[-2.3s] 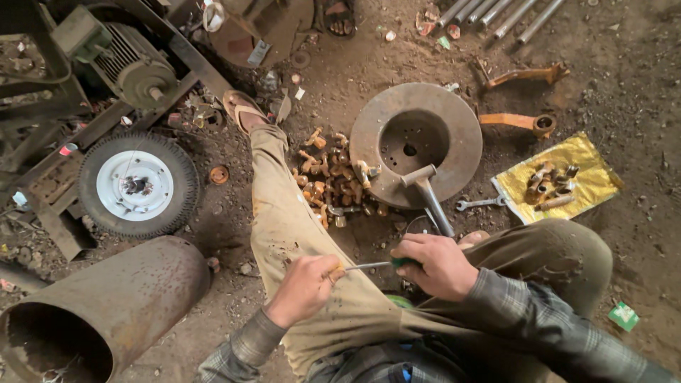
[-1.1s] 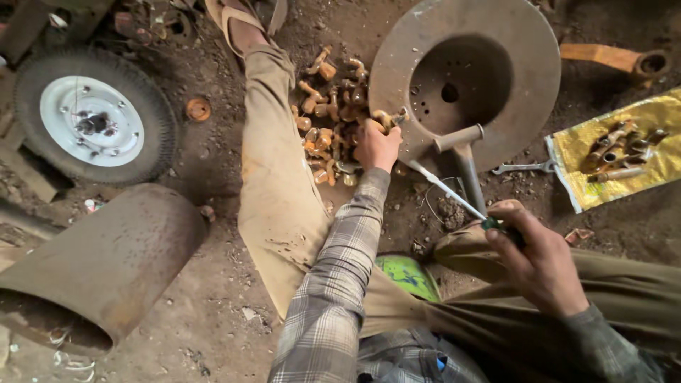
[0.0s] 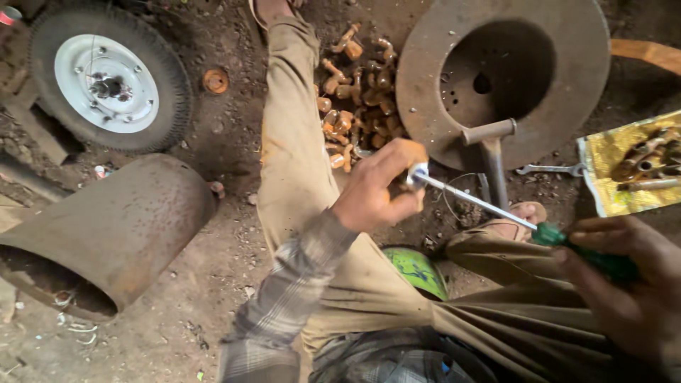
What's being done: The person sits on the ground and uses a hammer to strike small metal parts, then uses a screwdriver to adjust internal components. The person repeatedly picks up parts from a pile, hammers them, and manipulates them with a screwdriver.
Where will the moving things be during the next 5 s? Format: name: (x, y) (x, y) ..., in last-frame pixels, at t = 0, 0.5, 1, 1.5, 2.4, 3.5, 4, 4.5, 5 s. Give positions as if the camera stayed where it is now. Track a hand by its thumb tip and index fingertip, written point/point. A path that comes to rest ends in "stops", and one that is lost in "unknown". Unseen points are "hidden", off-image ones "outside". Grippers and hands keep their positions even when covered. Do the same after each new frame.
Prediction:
green-handled screwdriver: (527, 226) (454, 227) (455, 212) (512, 240) (533, 211) (523, 219) (519, 236) (517, 235) (518, 230)
rusty metal tap with chrome knob: (410, 176) (396, 189) (408, 185) (410, 189) (413, 190) (417, 201) (415, 191) stops
left hand: (416, 193)/(421, 162) (420, 210)/(412, 181) (425, 214)/(424, 182) (426, 217)/(419, 188) (432, 214)/(421, 195) (435, 243)/(433, 213) (433, 222)/(429, 188) (430, 217)/(427, 185) (432, 216)/(426, 185)
right hand: (557, 255)/(578, 244) (455, 239)/(445, 218) (457, 218)/(450, 199) (456, 224)/(451, 209) (452, 206)/(440, 181) (457, 225)/(456, 213) (445, 220)/(447, 210) (446, 217)/(447, 200) (449, 214)/(446, 193)

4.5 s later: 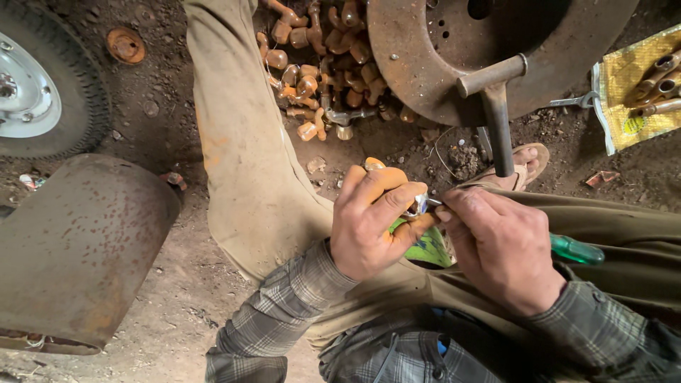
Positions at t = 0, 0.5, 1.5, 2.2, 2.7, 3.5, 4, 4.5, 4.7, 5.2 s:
green-handled screwdriver: (537, 236) (541, 234) (547, 225) (527, 220) (543, 217) (539, 220) (551, 222) (550, 222) hidden hidden
rusty metal tap with chrome knob: (408, 204) (409, 201) (408, 198) (400, 162) (405, 153) (411, 173) (411, 173) (408, 176) (419, 178) (424, 191)
left hand: (428, 219)/(421, 184) (431, 220)/(421, 184) (432, 223)/(424, 189) (419, 179)/(415, 153) (428, 170)/(418, 147) (434, 191)/(430, 151) (425, 188)/(427, 151) (416, 194)/(422, 158) (404, 189)/(434, 138) (424, 206)/(417, 174)
right hand: (447, 214)/(447, 195) (451, 213)/(446, 191) (444, 220)/(446, 210) (441, 181)/(444, 176) (440, 166)/(443, 156) (449, 184)/(450, 169) (450, 187)/(450, 174) (441, 188)/(441, 177) (431, 202)/(434, 175) (432, 213)/(444, 174)

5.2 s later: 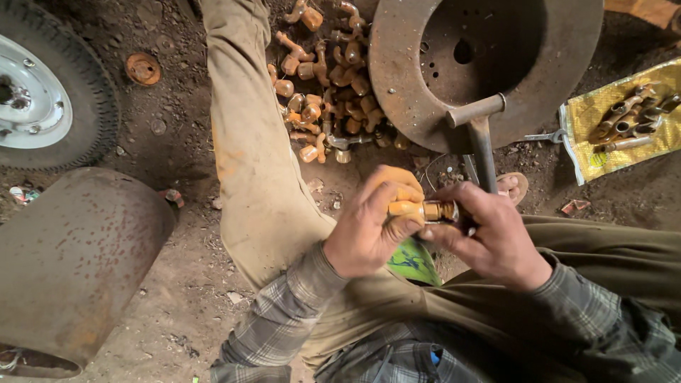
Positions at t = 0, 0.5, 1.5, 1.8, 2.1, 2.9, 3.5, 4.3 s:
rusty metal tap with chrome knob: (421, 211) (427, 209) (386, 102) (388, 103) (391, 98) (391, 95) (390, 92) (395, 93)
metal hammer with pipe handle: (480, 138) (480, 138) (481, 134) (472, 128) (449, 142) (442, 115) (444, 128) (558, 140)
left hand: (423, 223)/(416, 194) (422, 208)/(408, 199) (389, 111)/(376, 89) (395, 111)/(388, 119) (396, 108)/(384, 112) (393, 102)/(384, 112) (390, 100)/(387, 108) (397, 102)/(389, 107)
right hand: (428, 233)/(438, 197) (427, 231)/(434, 197) (474, 169)/(496, 153) (473, 164)/(485, 153) (450, 160)/(458, 157) (446, 136)/(458, 141) (450, 147)/(460, 157) (551, 127)/(534, 115)

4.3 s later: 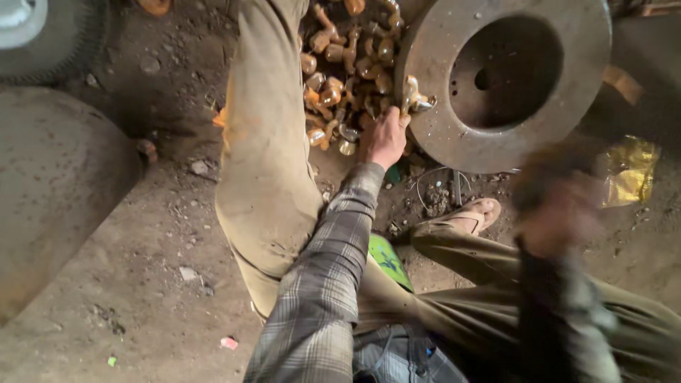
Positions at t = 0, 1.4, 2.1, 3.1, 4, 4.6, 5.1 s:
rusty metal tap with chrome knob: (412, 99) (417, 100) (417, 97) (439, 124) (424, 275) (418, 273) (416, 313)
metal hammer with pipe handle: (553, 176) (457, 131) (457, 134) (460, 138) (462, 157) stops
left hand: (412, 108)/(401, 111) (404, 112)/(400, 121) (412, 110)/(402, 112) (428, 122)/(435, 139) (422, 283)/(426, 257) (393, 275)/(405, 284) (394, 303)/(397, 323)
right hand: (553, 163)/(540, 150) (458, 154)/(459, 163) (452, 152)/(451, 156) (458, 147)/(469, 126) (431, 306)/(453, 286) (421, 307)/(455, 304) (469, 334)/(473, 323)

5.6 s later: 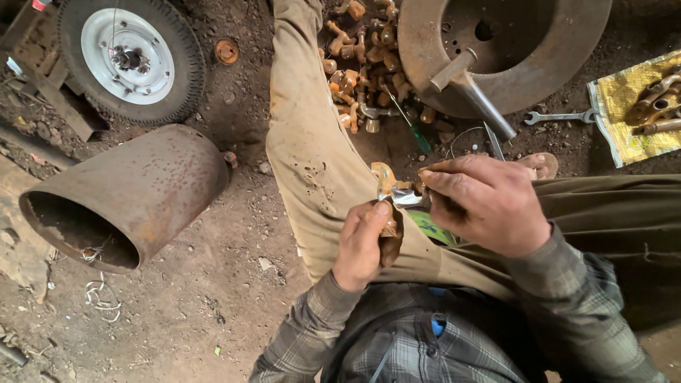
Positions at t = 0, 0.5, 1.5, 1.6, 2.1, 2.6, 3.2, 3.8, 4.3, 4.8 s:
green-handled screwdriver: (410, 123) (410, 123) (410, 123) (410, 123) (412, 118) (411, 188) (411, 177) (395, 178) (400, 157) (410, 183)
rusty metal tap with chrome knob: (390, 198) (388, 199) (392, 172) (376, 159) (347, 144) (344, 145) (343, 146) (343, 148) (350, 151) (348, 145)
left hand: (380, 201)/(394, 235) (380, 204)/(391, 232) (400, 178)/(406, 152) (380, 158)/(383, 137) (341, 137)/(354, 130) (347, 148)/(346, 136) (348, 150)/(340, 143) (350, 148)/(342, 145) (358, 151)/(352, 146) (349, 148)/(344, 138)
right hand: (434, 194)/(427, 172) (423, 193)/(416, 172) (426, 145)/(417, 144) (418, 140)/(423, 134) (425, 134)/(422, 124) (445, 229)/(427, 195) (442, 217)/(426, 183) (422, 218)/(408, 186) (424, 192)/(415, 188) (433, 219)/(421, 185)

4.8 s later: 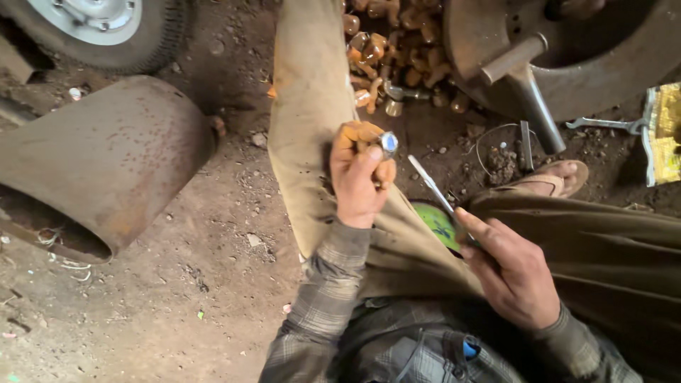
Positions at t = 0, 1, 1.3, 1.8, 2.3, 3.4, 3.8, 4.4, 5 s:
green-handled screwdriver: (455, 216) (597, 154) (459, 212) (454, 217) (482, 186) (433, 208) (425, 204) (482, 186) (518, 283)
rusty metal tap with chrome knob: (376, 147) (415, 188) (378, 150) (380, 154) (388, 157) (381, 152) (375, 150) (400, 160) (397, 204)
left hand: (376, 151)/(371, 137) (429, 178)/(419, 178) (372, 150)/(369, 139) (386, 158)/(378, 148) (385, 158)/(380, 149) (384, 154)/(378, 147) (377, 152)/(370, 145) (392, 161)/(393, 150) (396, 216)/(404, 197)
right hand: (468, 250)/(461, 211) (572, 157)/(584, 142) (477, 248)/(473, 214) (469, 253)/(460, 216) (463, 187)/(466, 170) (438, 244)/(441, 218) (427, 238)/(432, 225) (472, 210)/(478, 182) (549, 312)/(547, 284)

